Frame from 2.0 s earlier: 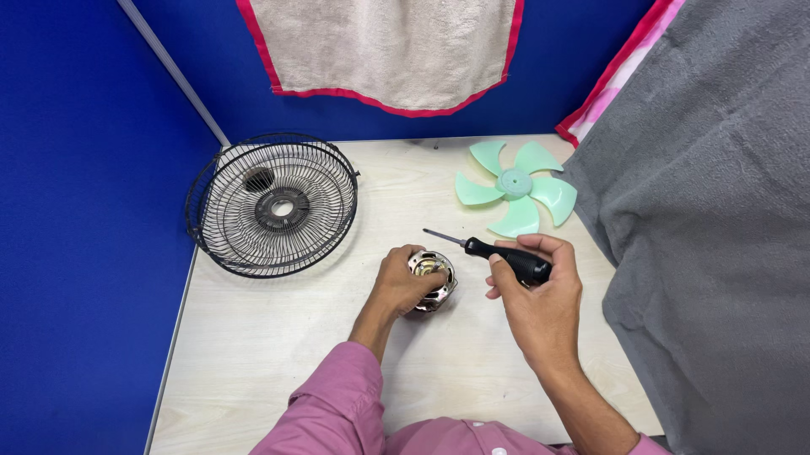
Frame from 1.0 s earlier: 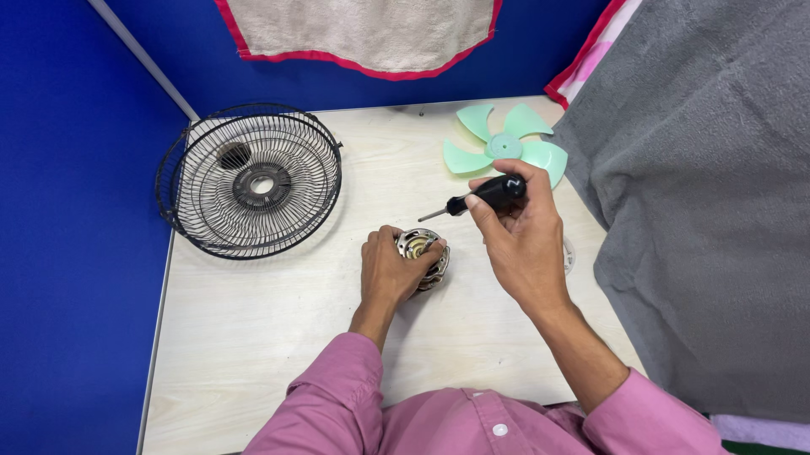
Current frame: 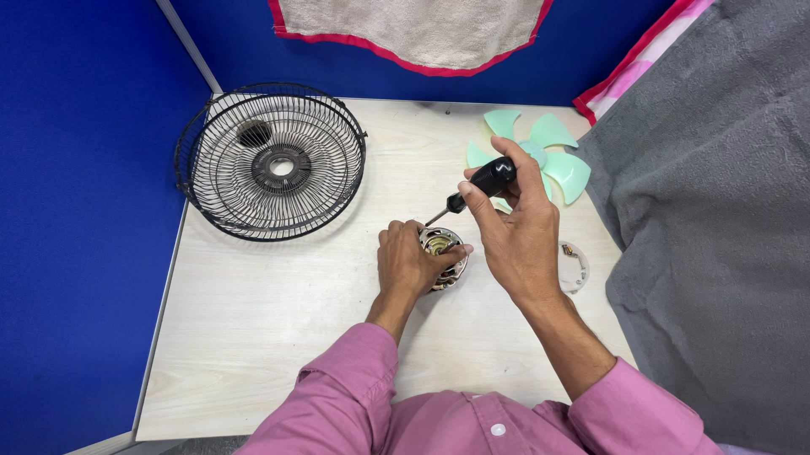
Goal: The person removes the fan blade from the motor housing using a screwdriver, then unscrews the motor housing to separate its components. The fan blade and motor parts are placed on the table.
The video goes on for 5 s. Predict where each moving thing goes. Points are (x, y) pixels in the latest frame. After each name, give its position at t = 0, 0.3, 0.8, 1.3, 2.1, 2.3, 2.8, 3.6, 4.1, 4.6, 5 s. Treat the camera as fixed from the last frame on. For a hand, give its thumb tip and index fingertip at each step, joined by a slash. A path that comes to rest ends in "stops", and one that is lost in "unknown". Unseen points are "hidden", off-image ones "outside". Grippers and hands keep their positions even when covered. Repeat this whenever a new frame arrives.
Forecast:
black-handled screwdriver: (476, 188) (478, 189) (491, 189) (500, 183) (468, 192) (463, 194) (457, 194) (452, 178) (452, 178) (447, 177) (429, 173)
left hand: (475, 256)/(427, 240) (475, 262)/(425, 238) (472, 269)/(429, 237) (461, 280)/(412, 247) (461, 269)/(416, 247) (464, 267)/(413, 240) (463, 272)/(413, 252) (457, 254)/(407, 229) (459, 254)/(417, 242) stops
right hand: (465, 189)/(492, 141) (467, 191)/(496, 143) (486, 182)/(520, 150) (493, 184)/(528, 146) (460, 200)/(491, 147) (454, 200)/(485, 148) (451, 201)/(478, 149) (445, 183)/(473, 130) (446, 183)/(473, 131) (439, 179)/(464, 128) (423, 181)/(431, 120)

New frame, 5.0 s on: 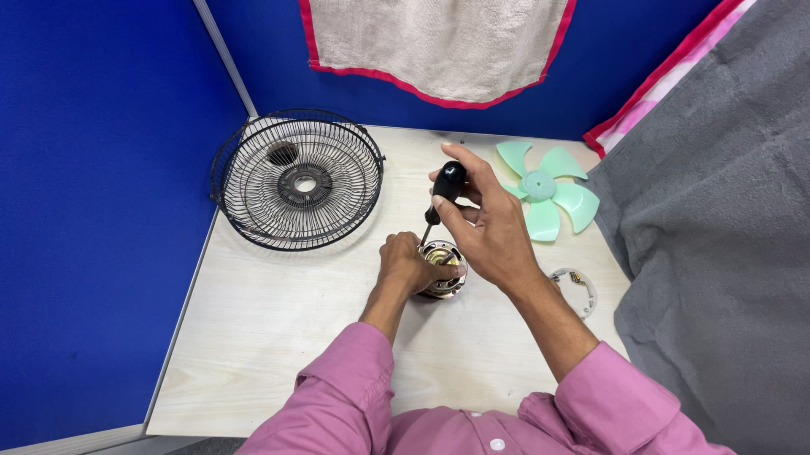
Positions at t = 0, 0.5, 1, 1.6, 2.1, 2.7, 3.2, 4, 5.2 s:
left hand: (466, 273)/(423, 264) (461, 273)/(419, 259) (462, 274)/(426, 266) (464, 273)/(417, 251) (460, 272)/(414, 248) (461, 272)/(418, 252) (462, 274)/(428, 268) (461, 271)/(426, 261) (458, 269)/(422, 260)
right hand: (436, 203)/(446, 148) (429, 197)/(449, 142) (424, 198)/(447, 173) (411, 214)/(408, 171) (419, 206)/(421, 169) (433, 195)/(436, 160) (436, 195)/(448, 162) (451, 185)/(453, 153) (440, 192)/(452, 160)

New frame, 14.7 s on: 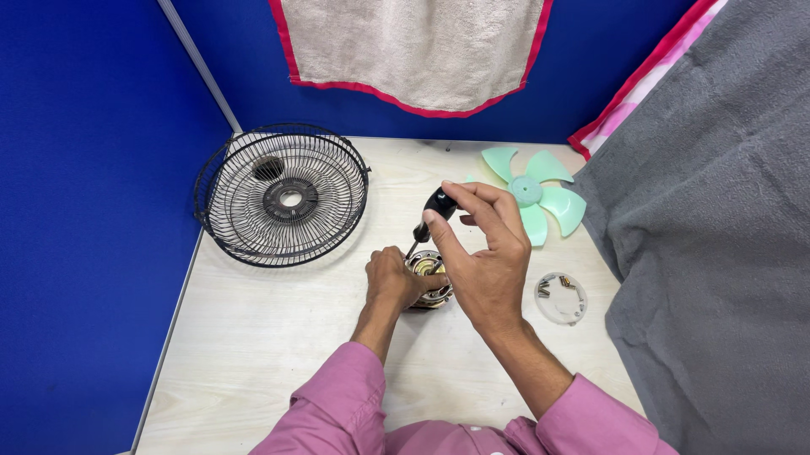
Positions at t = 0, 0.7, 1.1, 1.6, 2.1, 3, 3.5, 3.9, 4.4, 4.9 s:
right hand: (430, 219)/(445, 188) (447, 211)/(453, 183) (447, 212)/(450, 186) (442, 215)/(447, 189) stops

